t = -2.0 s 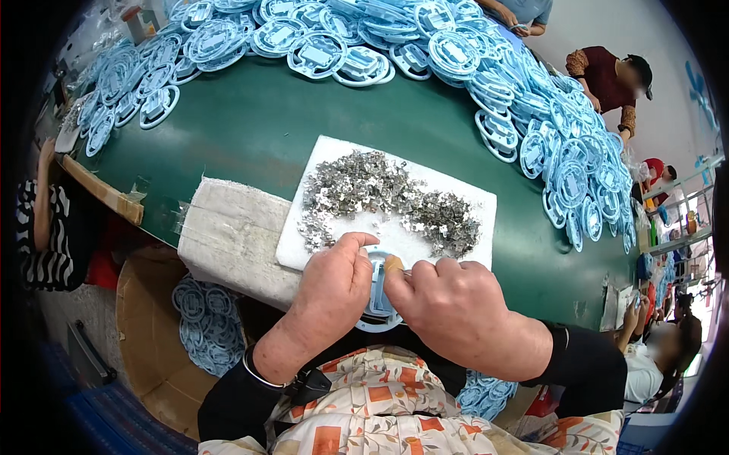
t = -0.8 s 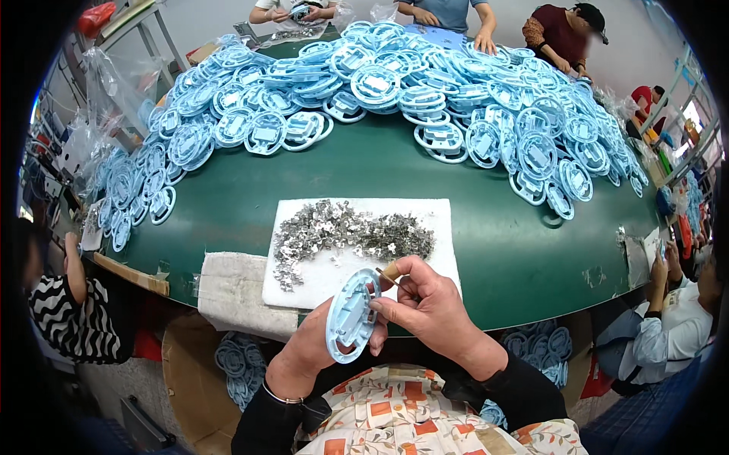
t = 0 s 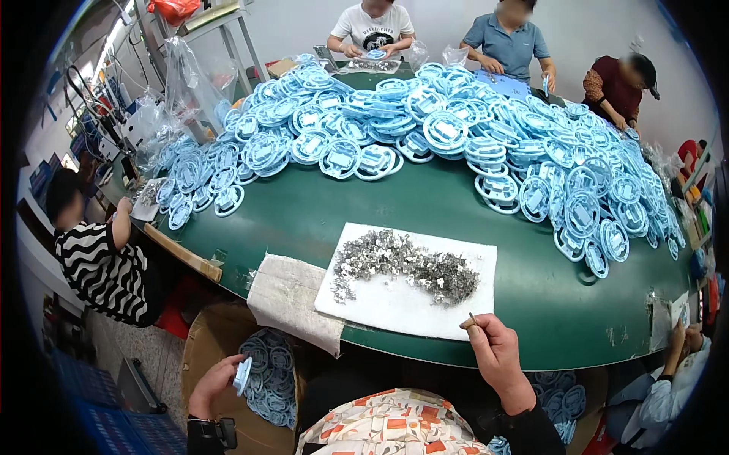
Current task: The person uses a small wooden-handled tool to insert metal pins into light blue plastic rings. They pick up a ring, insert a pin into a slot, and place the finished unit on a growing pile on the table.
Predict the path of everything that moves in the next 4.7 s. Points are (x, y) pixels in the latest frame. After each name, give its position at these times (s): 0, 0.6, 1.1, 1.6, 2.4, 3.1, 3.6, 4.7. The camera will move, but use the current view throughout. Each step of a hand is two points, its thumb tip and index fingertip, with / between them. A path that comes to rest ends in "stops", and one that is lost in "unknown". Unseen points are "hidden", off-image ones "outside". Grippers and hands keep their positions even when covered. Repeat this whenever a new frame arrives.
light blue plastic ring: (339, 158) (338, 157) (354, 193) (414, 313) (419, 355) (377, 348) (384, 334) (395, 329)
small thin metal tool: (473, 320) (481, 326) (484, 321) hidden hidden (394, 279) (408, 291) (423, 310)
small metal pin: hidden hidden hidden hidden hidden (388, 288) (397, 308) hidden
left hand: (233, 360)/(242, 360) (349, 177)/(347, 145) (359, 202)/(363, 180) (402, 269)/(424, 290) (419, 347)/(429, 324) (377, 326)/(394, 322) (391, 308)/(395, 311) (388, 312)/(398, 303)
right hand: (471, 327)/(466, 326) (479, 331)/(472, 333) (477, 332)/(473, 327) (446, 304)/(439, 303) (438, 339)/(439, 337) (399, 288)/(400, 281) (407, 309)/(409, 306) (422, 317)/(424, 312)

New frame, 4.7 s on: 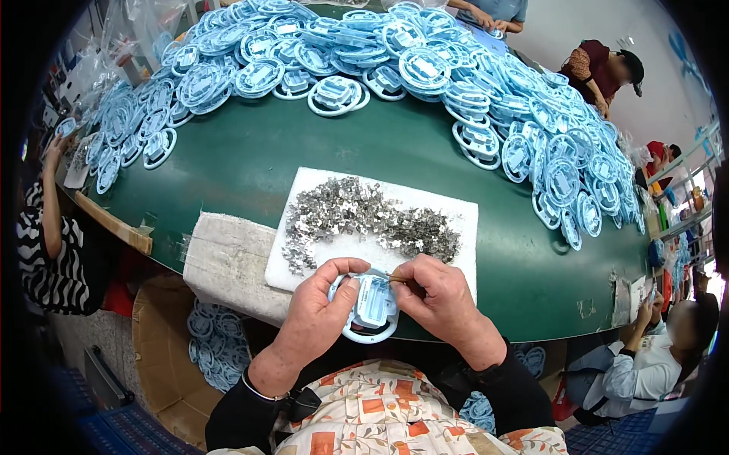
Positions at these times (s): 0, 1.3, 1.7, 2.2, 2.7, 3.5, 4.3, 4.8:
light blue plastic ring: (367, 305) (391, 317) (385, 314) (359, 299) (411, 323) (373, 341) (381, 318) (390, 313)
small thin metal tool: (398, 280) hidden hidden (377, 319) (393, 297) (413, 268) (427, 260) (441, 270)
small metal pin: hidden hidden hidden hidden hidden hidden (402, 268) (423, 281)
left hand: (356, 282)/(366, 271) (377, 306)/(380, 274) (372, 288)/(392, 271) (377, 306)/(384, 268) (377, 318)/(380, 285) (372, 309)/(383, 305) (394, 273)/(391, 280) (397, 290)/(396, 271)
right hand: (397, 288)/(400, 282) (414, 285)/(415, 292) (426, 277)/(413, 277) (383, 327)/(372, 292) (438, 340)/(430, 331) (425, 276)/(424, 268) (421, 277)/(421, 264) (428, 287)/(427, 283)

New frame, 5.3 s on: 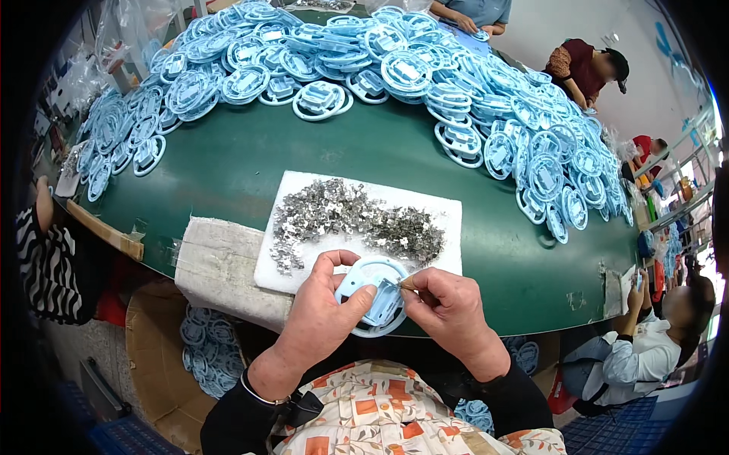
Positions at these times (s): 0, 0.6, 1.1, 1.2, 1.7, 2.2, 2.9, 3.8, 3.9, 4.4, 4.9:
light blue plastic ring: (374, 296) (375, 296) (375, 297) (375, 299) (375, 302) (376, 307) (380, 328) (361, 353) (358, 349) (317, 344) (319, 348)
small thin metal tool: (403, 286) (410, 287) (416, 278) (410, 283) (412, 300) (411, 292) (440, 277) (431, 273) (410, 271) (311, 257) (313, 256)
left hand: (372, 288)/(358, 263) (373, 288)/(359, 263) (373, 290)/(360, 264) (375, 293)/(363, 265) (377, 301)/(363, 267) (380, 302)/(367, 271) (375, 315)/(384, 281) (347, 330)/(364, 305) (337, 335)/(357, 310) (307, 337)/(316, 312) (309, 312)/(321, 315)
right hand: (406, 296)/(411, 291) (407, 295)/(412, 280) (403, 295)/(410, 285) (403, 298)/(410, 288) (405, 303)/(416, 297) (408, 300)/(417, 293) (411, 290)/(398, 300) (398, 299)/(398, 280) (385, 295)/(385, 279) (315, 270)/(319, 262) (314, 270)/(321, 265)

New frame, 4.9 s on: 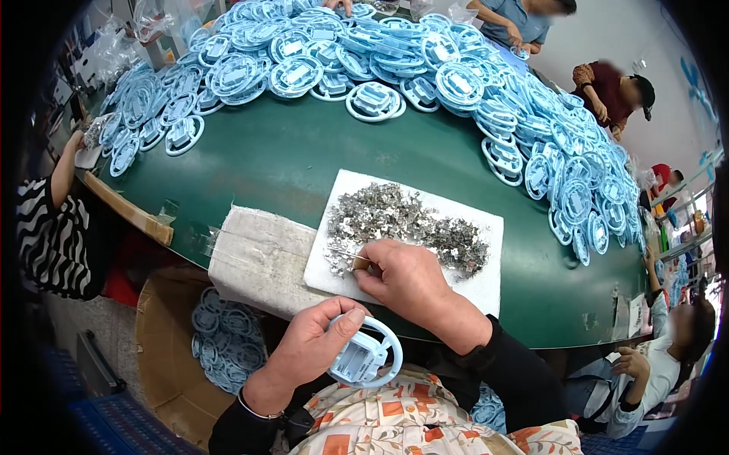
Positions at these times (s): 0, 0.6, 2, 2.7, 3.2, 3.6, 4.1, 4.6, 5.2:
light blue plastic ring: (363, 351) (374, 337) (397, 309) (401, 314) (403, 314) (402, 314) (402, 315) (417, 325) (398, 317)
small thin metal tool: (362, 258) (389, 274) (421, 286) (430, 288) (434, 297) (439, 292) (445, 287) (452, 281) (462, 291)
small metal pin: (351, 271) (388, 292) (419, 295) hidden hidden hidden hidden hidden hidden
left hand: (357, 315)/(367, 318) (385, 296)/(380, 294) (397, 280)/(399, 275) (399, 284)/(398, 280) (397, 282)/(397, 278) (397, 280)/(396, 278) (394, 280)/(394, 278) (402, 290)/(414, 284) (406, 307)/(431, 290)
right hand: (363, 273)/(369, 268) (400, 297)/(404, 288) (427, 301)/(431, 295) (437, 303)/(431, 290) (437, 313)/(425, 281) (443, 321)/(424, 297) (446, 321)/(423, 298) (451, 297)/(440, 289) (450, 305)/(442, 292)

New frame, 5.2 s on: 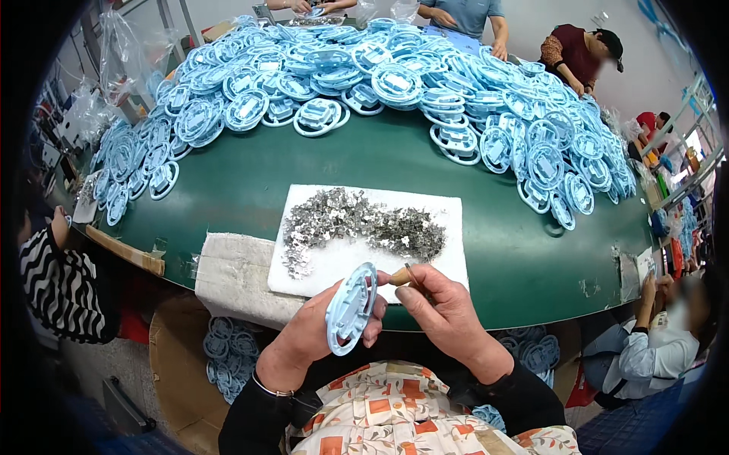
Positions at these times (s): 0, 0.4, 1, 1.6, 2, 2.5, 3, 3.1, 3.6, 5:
light blue plastic ring: (352, 308) (358, 314) (330, 341) (315, 342) (215, 373) hidden hidden hidden hidden hidden
light blue plastic ring: (318, 116) (318, 116) (318, 116) (318, 116) (318, 116) (318, 116) (339, 123) (371, 140) (434, 272) (370, 332)
small thin metal tool: (412, 276) (413, 266) (385, 284) (406, 277) (483, 274) hidden hidden hidden (477, 246) (381, 238)
left hand: (356, 298)/(384, 279) (350, 300)/(386, 287) (331, 324)/(380, 322) (305, 322)/(364, 321) (192, 362)/(201, 362) (321, 154)/(311, 132) (346, 151)/(337, 93) (366, 173)/(369, 99) (414, 310)/(448, 219) (366, 304)/(376, 308)
right hand: (401, 292)/(393, 280) (384, 299)/(400, 296) (366, 320)/(367, 294) (383, 307)/(383, 301) (463, 283)/(462, 287) (460, 283)/(459, 285) (461, 286)/(460, 285) (464, 283)/(463, 281) (459, 258)/(443, 265) (389, 246)/(388, 238)

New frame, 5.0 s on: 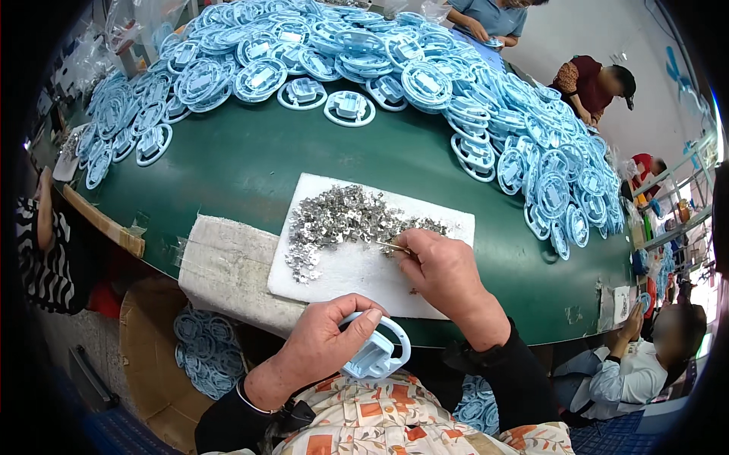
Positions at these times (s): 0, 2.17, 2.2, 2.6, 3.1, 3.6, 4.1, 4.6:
light blue plastic ring: (375, 346) (366, 320) (367, 320) (361, 318) (367, 317) (365, 317) (378, 326) (363, 320)
small thin metal tool: (393, 247) (407, 300) (409, 303) (391, 309) (396, 301) (400, 294) (405, 286) (418, 300)
small metal pin: (391, 253) (395, 302) (394, 305) hidden hidden hidden hidden hidden
left hand: (375, 317)/(381, 321) (362, 282)/(374, 279) (360, 281)/(372, 277) (365, 286)/(369, 275) (362, 284)/(366, 272) (358, 281)/(365, 272) (362, 286)/(381, 278) (367, 302)/(391, 284)
right hand: (401, 257)/(401, 248) (406, 309)/(408, 300) (404, 312)/(406, 302) (390, 311)/(396, 303) (402, 315)/(389, 287) (418, 330)/(390, 295) (405, 305)/(397, 297) (412, 322)/(402, 294)

